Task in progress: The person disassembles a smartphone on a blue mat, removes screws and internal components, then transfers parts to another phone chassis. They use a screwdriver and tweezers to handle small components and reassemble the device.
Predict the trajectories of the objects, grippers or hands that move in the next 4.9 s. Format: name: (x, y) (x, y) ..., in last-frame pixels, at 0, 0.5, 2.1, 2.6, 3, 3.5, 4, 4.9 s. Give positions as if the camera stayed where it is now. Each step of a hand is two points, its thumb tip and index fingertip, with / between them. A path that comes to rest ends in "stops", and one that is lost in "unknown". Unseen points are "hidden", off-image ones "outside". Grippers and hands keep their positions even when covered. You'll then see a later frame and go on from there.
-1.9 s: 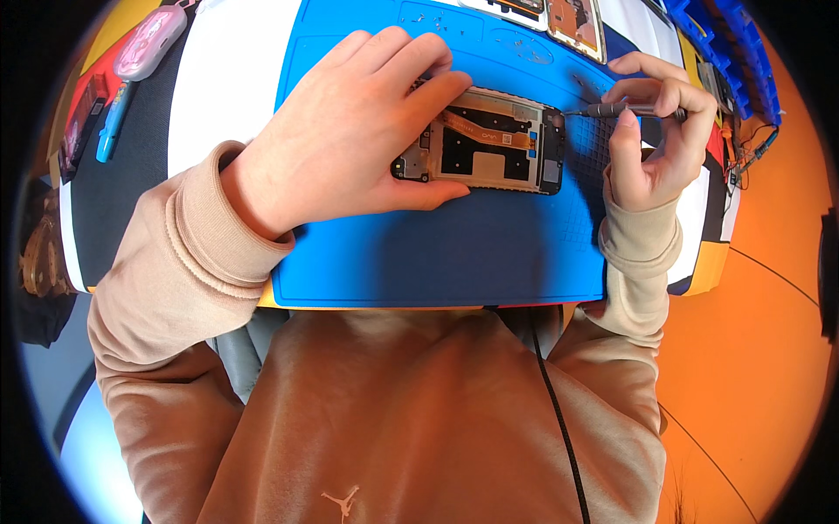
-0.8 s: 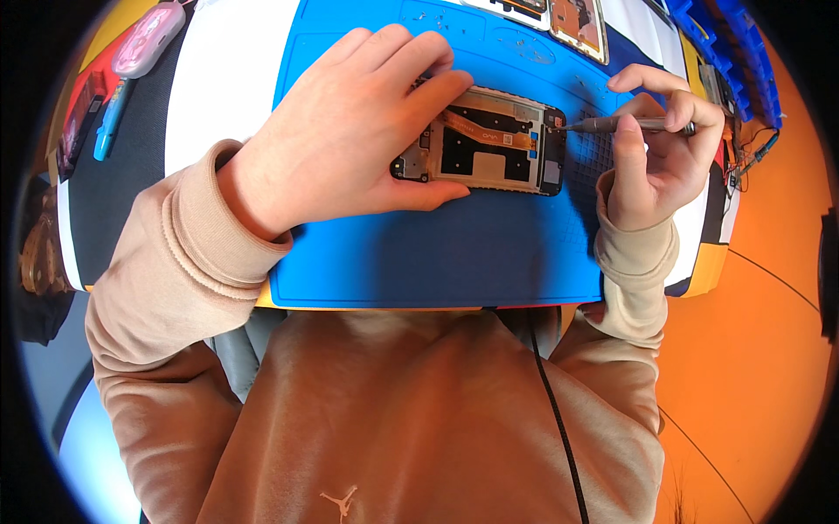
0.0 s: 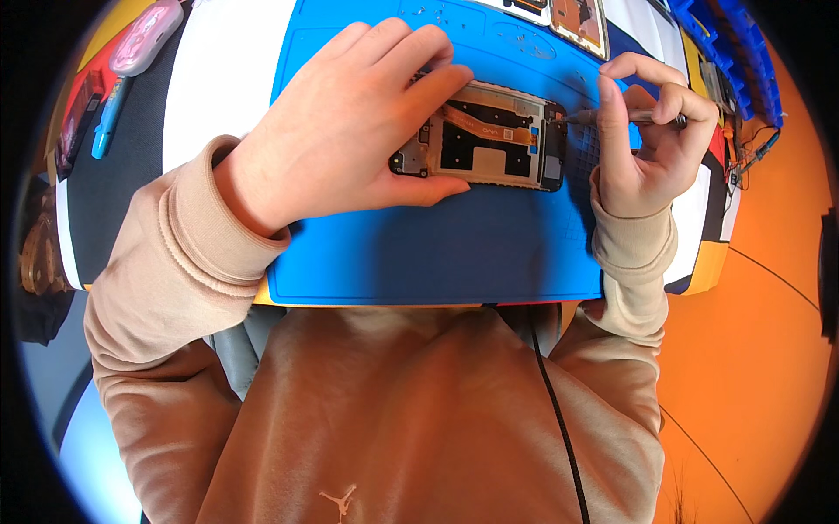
metal precision screwdriver: (627, 117) (626, 120) (619, 116) (633, 115) (588, 106) (552, 102) (601, 180) (618, 87)
right hand: (604, 87)/(652, 107) (608, 95)/(651, 110) (609, 103)/(658, 111) (629, 94)/(679, 107) (600, 97)/(645, 94) (564, 103)/(610, 91) (576, 107)/(559, 81) (634, 46)/(625, 43)

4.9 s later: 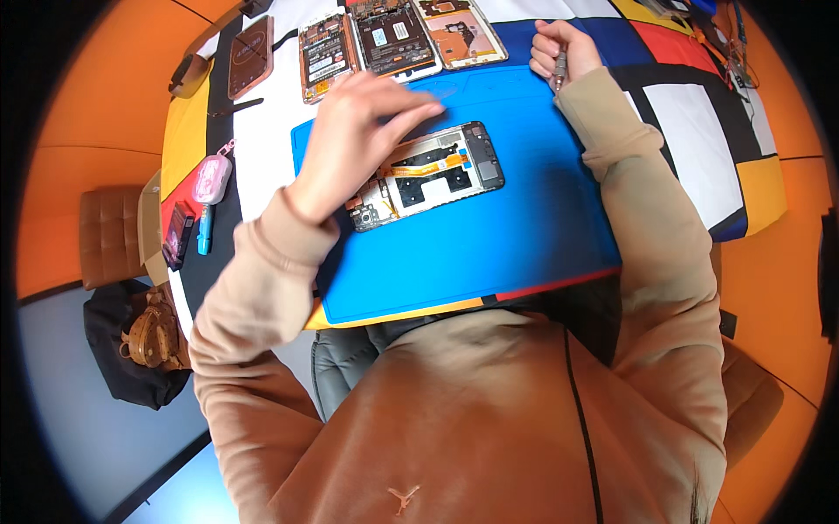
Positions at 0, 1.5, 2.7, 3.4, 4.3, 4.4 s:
metal precision screwdriver: (560, 68) (507, 104) (502, 92) (482, 112) (532, 53) (517, 56)
phone chassis with orange flex cable: (422, 176) (431, 160) (422, 162) (424, 166) (426, 65) (409, 67)
left hand: (428, 111)/(430, 101) (449, 193)/(442, 130) (447, 195)/(433, 120) (454, 200)/(440, 162) (450, 205)/(448, 182) (448, 186)/(440, 156)
right hand: (543, 23)/(537, 27) (512, 59)/(495, 55) (479, 92)/(461, 67) (459, 121)/(469, 113) (485, 33)/(481, 67) (477, 51)/(477, 84)

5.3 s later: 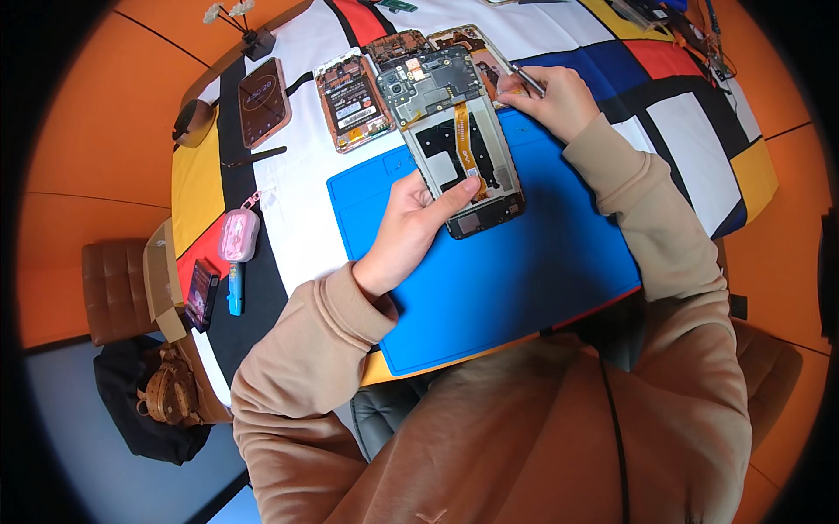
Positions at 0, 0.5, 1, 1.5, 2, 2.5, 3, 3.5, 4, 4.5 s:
metal precision screwdriver: (530, 83) (559, 61) (549, 110) (533, 108) (536, 108) (537, 105) (521, 121) stops
phone chassis with orange flex cable: (452, 139) (464, 169) (473, 193) (476, 202) (478, 201) (463, 204) stops
black motherboard cover plate: (489, 73) (494, 69) (477, 128) (476, 142) (477, 141) (468, 143) stops
left hand: (471, 183)/(483, 167) (490, 217)/(474, 155) (426, 152)/(464, 147) (457, 172)/(471, 151) (454, 167)/(474, 159) (446, 159)/(460, 150) (441, 156)/(460, 149) (465, 167)/(471, 151) (439, 151)/(464, 153) (434, 149)/(463, 155)
right hand: (503, 97)/(508, 86) (519, 67)/(515, 68) (517, 104)/(509, 116) (500, 125)/(492, 125) (492, 131)/(490, 123) (500, 118)/(498, 119) (495, 138)/(496, 150) (496, 134)/(503, 147) (496, 141)/(487, 148) (496, 143)/(485, 149)

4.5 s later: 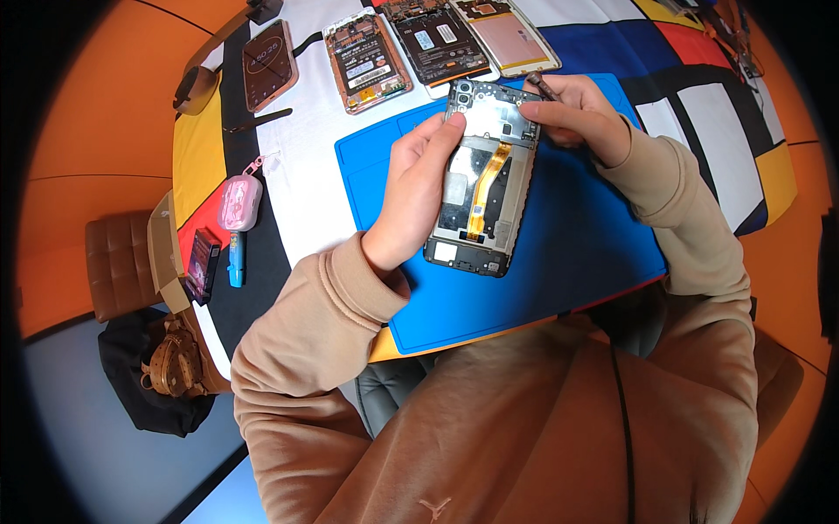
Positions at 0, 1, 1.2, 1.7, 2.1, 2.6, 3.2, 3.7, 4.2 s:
metal precision screwdriver: (547, 90) (555, 115) (553, 143) (590, 55) (588, 31) (547, 31) (555, 28) (592, 26) (551, 105)
phone chassis with orange flex cable: (482, 177) (477, 175) (482, 150) (528, 36) (538, 16) (519, 25) (511, 30) stops
black motherboard cover plate: (493, 111) (486, 107) (463, 84) outside outside outside outside stops
opened phone with black barcode-labelled battery: (367, 60) (367, 60) (367, 60) (367, 60) (367, 60) (367, 60) (354, 59) (354, 46) (467, 179)
left hand: (453, 112)/(485, 121) (446, 109)/(476, 119) (427, 103)/(465, 108) (427, 100)/(490, 137) (476, 130)/(504, 161) (509, 191)/(511, 194) (375, 67)/(334, 86) (341, 43)/(358, 46) (457, 162)/(487, 135)
right hand: (523, 110)/(509, 116) (517, 164)/(507, 155) (529, 207)/(514, 195) (558, 69)/(550, 78) (559, 24)/(561, 44) (518, 30)/(538, 24) (539, 21)/(541, 20) (573, 16)/(553, 13) (518, 102)/(503, 97)

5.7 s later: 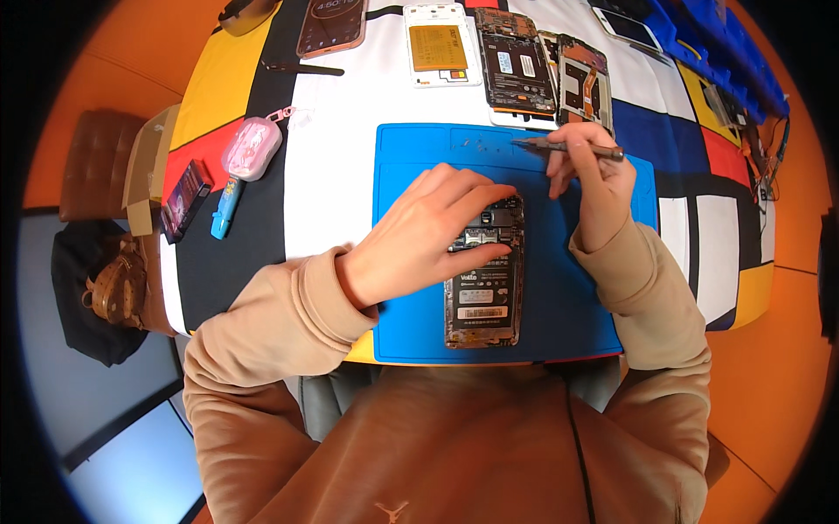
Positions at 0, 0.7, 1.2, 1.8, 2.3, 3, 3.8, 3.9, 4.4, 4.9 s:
metal precision screwdriver: (570, 148) (560, 154) (542, 179) (555, 149) (552, 148) (545, 152) (554, 145) (543, 154) (533, 168) (533, 166)
left hand: (493, 250)/(513, 194) (476, 214)/(476, 196) (471, 210)/(467, 194) (460, 209)/(461, 197) (452, 202)/(456, 184) (458, 200)/(459, 178) (458, 202)/(459, 181) (461, 200)/(458, 176) (460, 205)/(455, 194) (461, 204)/(454, 195)
right hand: (577, 132)/(549, 139) (569, 137)/(546, 150) (553, 155)/(531, 174) (566, 137)/(537, 140) (559, 137)/(528, 139) (556, 140)/(524, 142) (566, 131)/(536, 136) (558, 137)/(528, 145) (545, 153)/(508, 163) (546, 152)/(506, 161)

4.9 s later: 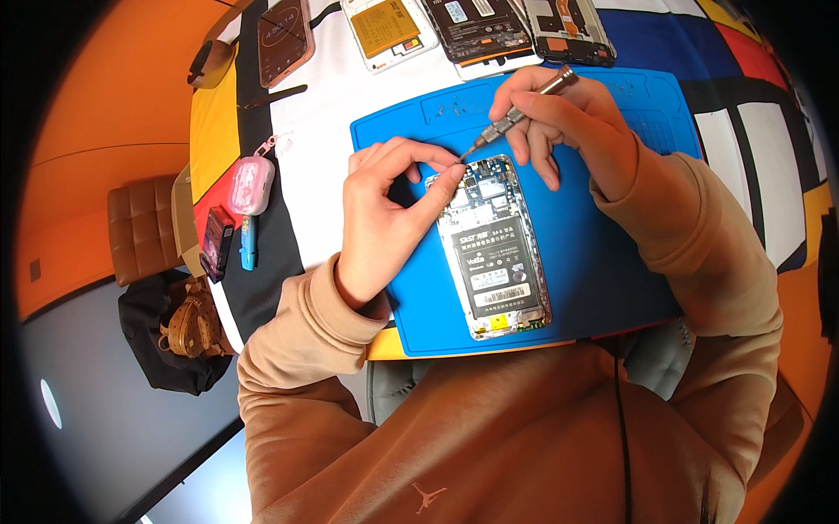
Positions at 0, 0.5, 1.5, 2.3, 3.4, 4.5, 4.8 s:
metal precision screwdriver: (518, 114) (555, 107) (546, 138) (536, 155) (539, 145) (538, 153) (539, 163)
left hand: (459, 178)/(449, 170) (470, 207)/(473, 172) (480, 222)/(492, 175) (479, 222)/(488, 174) unknown
right hand: (521, 94)/(489, 117) (551, 80)/(528, 117) (521, 155)/(510, 146) (501, 172)/(474, 133) (520, 143)/(537, 133) (526, 159)/(540, 165) (526, 150)/(530, 158)

